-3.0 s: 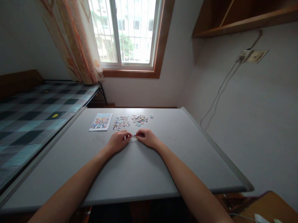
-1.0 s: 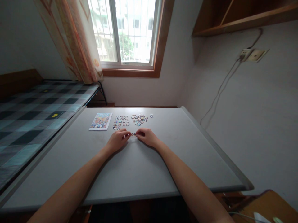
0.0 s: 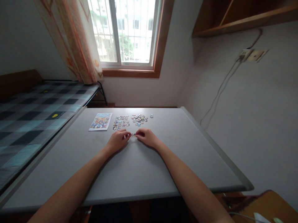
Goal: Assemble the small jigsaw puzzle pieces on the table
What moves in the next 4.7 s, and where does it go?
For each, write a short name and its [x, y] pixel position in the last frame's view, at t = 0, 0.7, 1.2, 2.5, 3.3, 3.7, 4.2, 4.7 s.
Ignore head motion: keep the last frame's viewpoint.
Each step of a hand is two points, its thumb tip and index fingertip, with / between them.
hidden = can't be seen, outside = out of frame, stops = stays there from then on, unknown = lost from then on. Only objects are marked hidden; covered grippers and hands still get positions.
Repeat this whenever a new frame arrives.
small jigsaw puzzle piece: [133, 134] [133, 134] [133, 134] [134, 134] [153, 120] stops
right hand: [136, 136]/[136, 137] [136, 136]/[136, 137] [136, 135]/[136, 136] [136, 134]/[135, 135] [156, 120]/[154, 121] [155, 120]/[153, 120] [149, 125]/[149, 122] [150, 124]/[150, 120]

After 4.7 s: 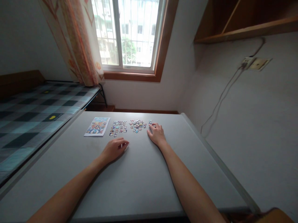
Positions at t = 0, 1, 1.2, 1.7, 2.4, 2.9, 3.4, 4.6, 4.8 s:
small jigsaw puzzle piece: hidden hidden hidden [144, 128] [146, 130] [146, 131] [131, 135] [128, 140] [128, 141]
right hand: [148, 130]/[149, 125] [144, 131]/[144, 127] [144, 132]/[144, 129] [143, 132]/[144, 129] [146, 131]/[146, 130] [146, 132]/[147, 131] [131, 135]/[132, 133] [128, 139]/[128, 140] [142, 129]/[141, 128]

